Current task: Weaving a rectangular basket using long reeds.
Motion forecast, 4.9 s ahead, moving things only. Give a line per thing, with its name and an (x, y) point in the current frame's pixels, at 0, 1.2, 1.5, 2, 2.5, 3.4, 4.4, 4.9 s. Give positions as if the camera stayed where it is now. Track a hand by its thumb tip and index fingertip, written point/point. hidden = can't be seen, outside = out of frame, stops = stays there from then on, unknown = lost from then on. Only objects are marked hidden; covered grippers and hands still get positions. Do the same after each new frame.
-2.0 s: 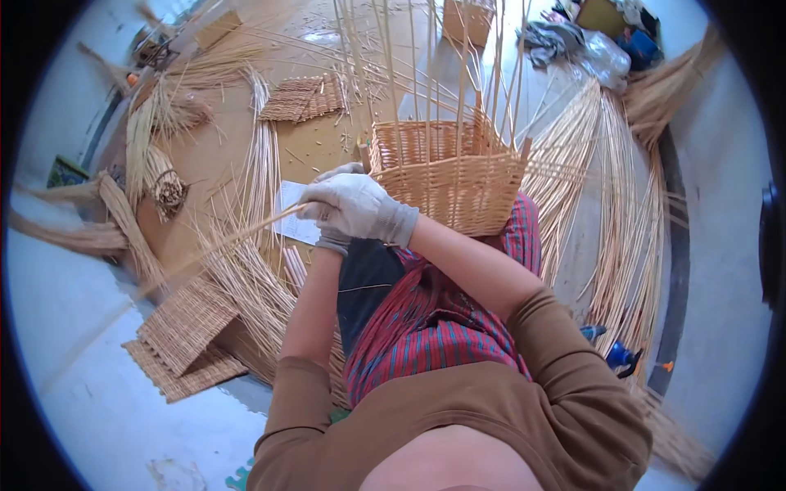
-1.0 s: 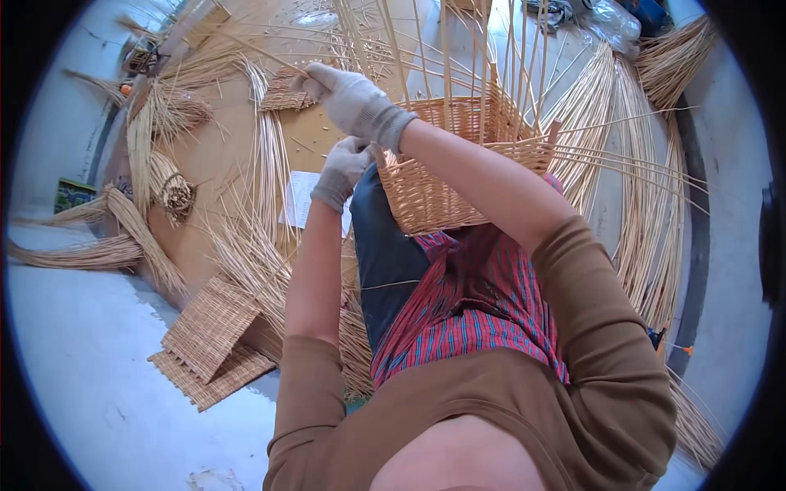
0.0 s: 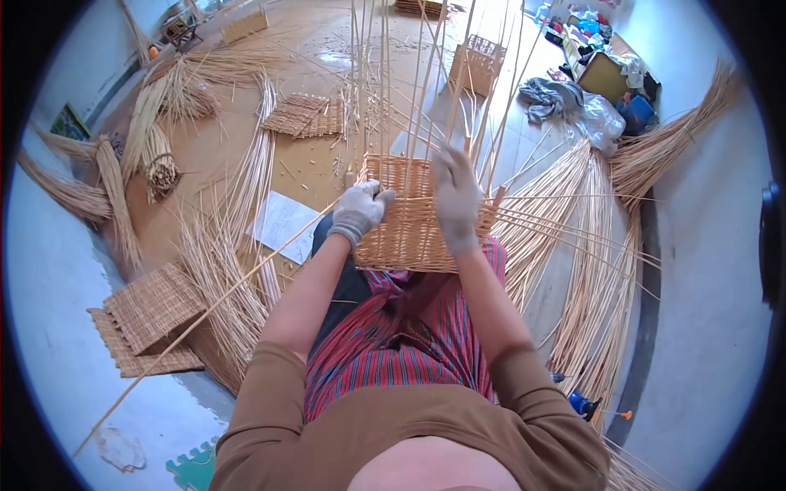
long weaving reed: (203, 317) (203, 317) (203, 317) (203, 317) (217, 240) (490, 192) (499, 198) (552, 177)
left hand: (390, 192)/(379, 197) (442, 188)/(426, 200) (427, 207)/(419, 193) (366, 202)/(339, 166) (359, 203)/(349, 167) (363, 185)/(365, 184) (398, 178)/(394, 175) (426, 168)/(400, 149)
right hand: (433, 163)/(444, 143) (522, 178)/(535, 160) (476, 215)/(489, 195) (311, 243)/(295, 211) (285, 233)/(292, 226) (405, 172)/(409, 160) (483, 197)/(483, 194) (505, 191)/(510, 175)

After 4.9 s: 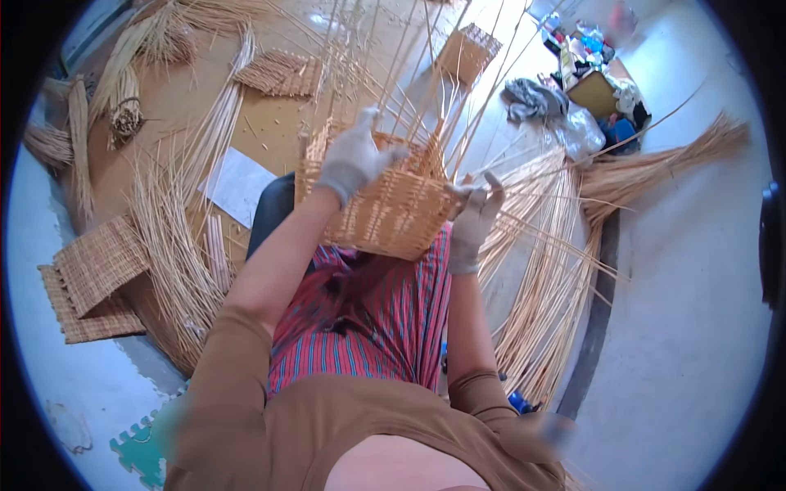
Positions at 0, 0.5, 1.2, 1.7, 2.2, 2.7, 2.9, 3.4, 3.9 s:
rectangular wicker basket: (378, 193) (367, 191) (373, 189) (365, 185) (347, 185) (389, 224) (392, 213) (418, 169) (377, 185)
long weaving reed: (528, 178) (472, 138) (405, 188) hidden hidden hidden hidden hidden hidden
left hand: (391, 145)/(366, 121) (413, 206)/(434, 168) (388, 171)/(392, 158) (493, 147)/(512, 113) (434, 218)/(441, 152) (433, 324)/(460, 237) (466, 273)/(500, 191) (445, 65)/(450, 73) (388, 96)/(391, 106)
right hand: (471, 182)/(479, 166) (474, 146)/(490, 128) (439, 176)/(470, 150) (451, 174)/(466, 170) (453, 229)/(458, 219) (534, 137)/(532, 137) (558, 159)/(551, 160) (527, 174)/(525, 187) (460, 156)/(466, 160)

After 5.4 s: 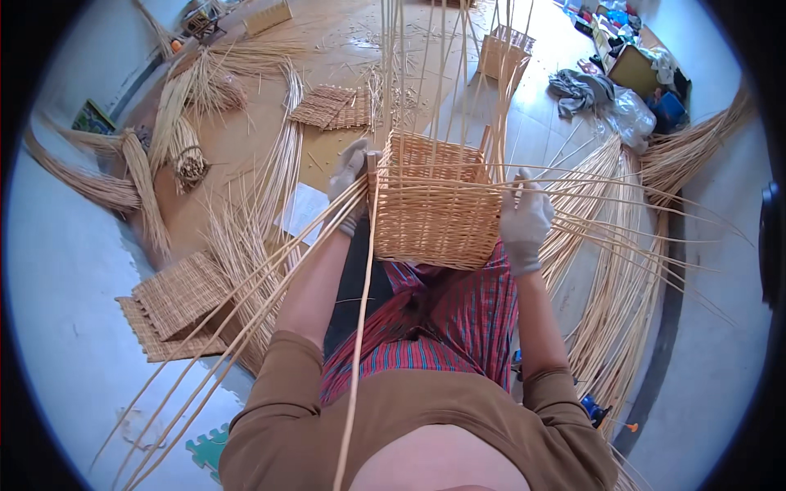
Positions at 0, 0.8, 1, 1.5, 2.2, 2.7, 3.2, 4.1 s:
rectangular wicker basket: (436, 203) (435, 200) (431, 196) (427, 203) (424, 204) (416, 195) (420, 199) (429, 204)
long weaving reed: (359, 344) (309, 335) (509, 198) (514, 204) (503, 208) (442, 337) (501, 209) hidden
left hand: (353, 155)/(365, 152) (360, 181)/(341, 151) (310, 171)/(322, 154) (387, 199)/(362, 171) (395, 200)/(382, 161) (380, 229)/(389, 175) (395, 200)/(379, 168) (393, 185)/(381, 165)
right hand: (509, 192)/(518, 183) (353, 317)/(371, 308) (452, 203)/(442, 227) (473, 194)/(470, 187) (485, 210)/(478, 204) (390, 303)/(377, 288) (465, 197)/(463, 191) (397, 119)/(390, 97)

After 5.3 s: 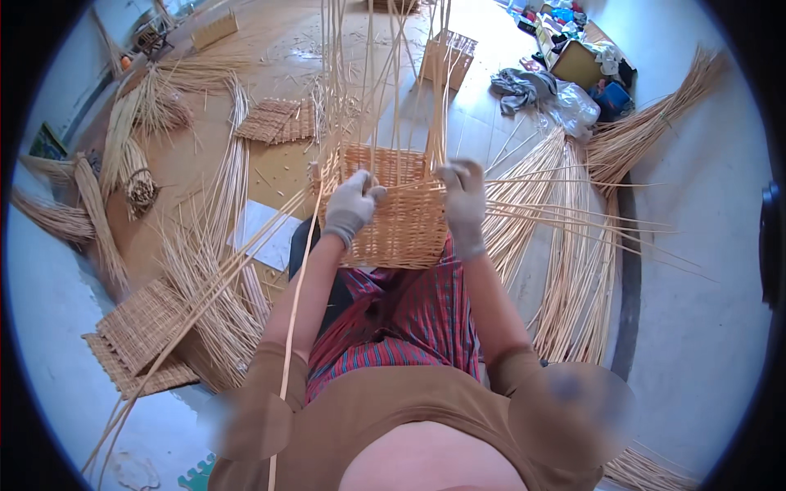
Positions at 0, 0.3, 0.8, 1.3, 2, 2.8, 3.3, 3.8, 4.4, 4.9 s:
rectangular wicker basket: (387, 209) (389, 207) (385, 209) (383, 204) (388, 200) (403, 209) (392, 205) (388, 204) (391, 209) (395, 205)
long weaving reed: (473, 182) (480, 182) (482, 153) (476, 188) hidden hidden hidden hidden hidden hidden
left hand: (381, 184)/(372, 179) (378, 184)/(370, 192) (429, 213)/(439, 172) (425, 208)/(437, 183) (429, 209)/(443, 182) (333, 229)/(319, 195) (333, 225)/(320, 194) (335, 222)/(321, 193) (367, 181)/(363, 189) (374, 177)/(363, 174)
right hand: (442, 171)/(450, 156) (435, 137)/(456, 99) (478, 140)/(494, 112) (473, 179)/(475, 181) (448, 149)/(456, 138) (329, 166)/(352, 135) (339, 138)/(332, 142) (434, 185)/(424, 179) (386, 128)/(400, 88) (432, 187)/(428, 180)

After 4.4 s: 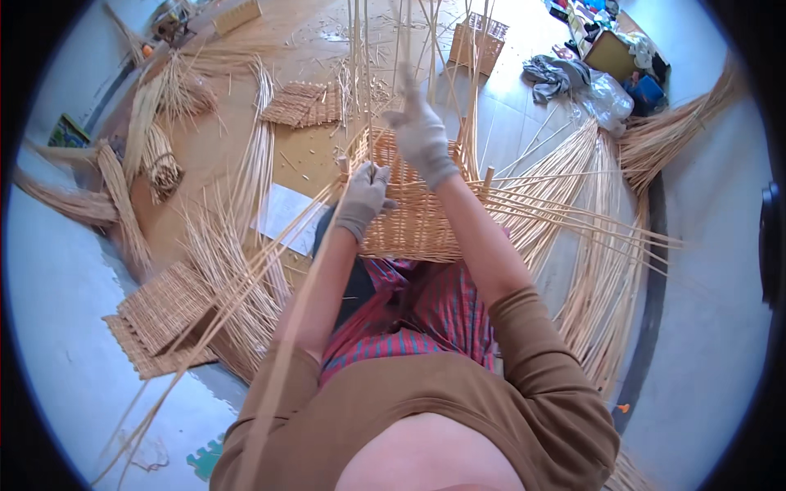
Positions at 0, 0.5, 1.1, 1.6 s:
left hand: (386, 169)/(382, 177) (394, 166)/(383, 162) (444, 170)/(432, 168) (352, 206)/(347, 204)
right hand: (406, 116)/(420, 74) (454, 179)/(450, 172) (517, 169)/(525, 155) (458, 170)/(464, 172)

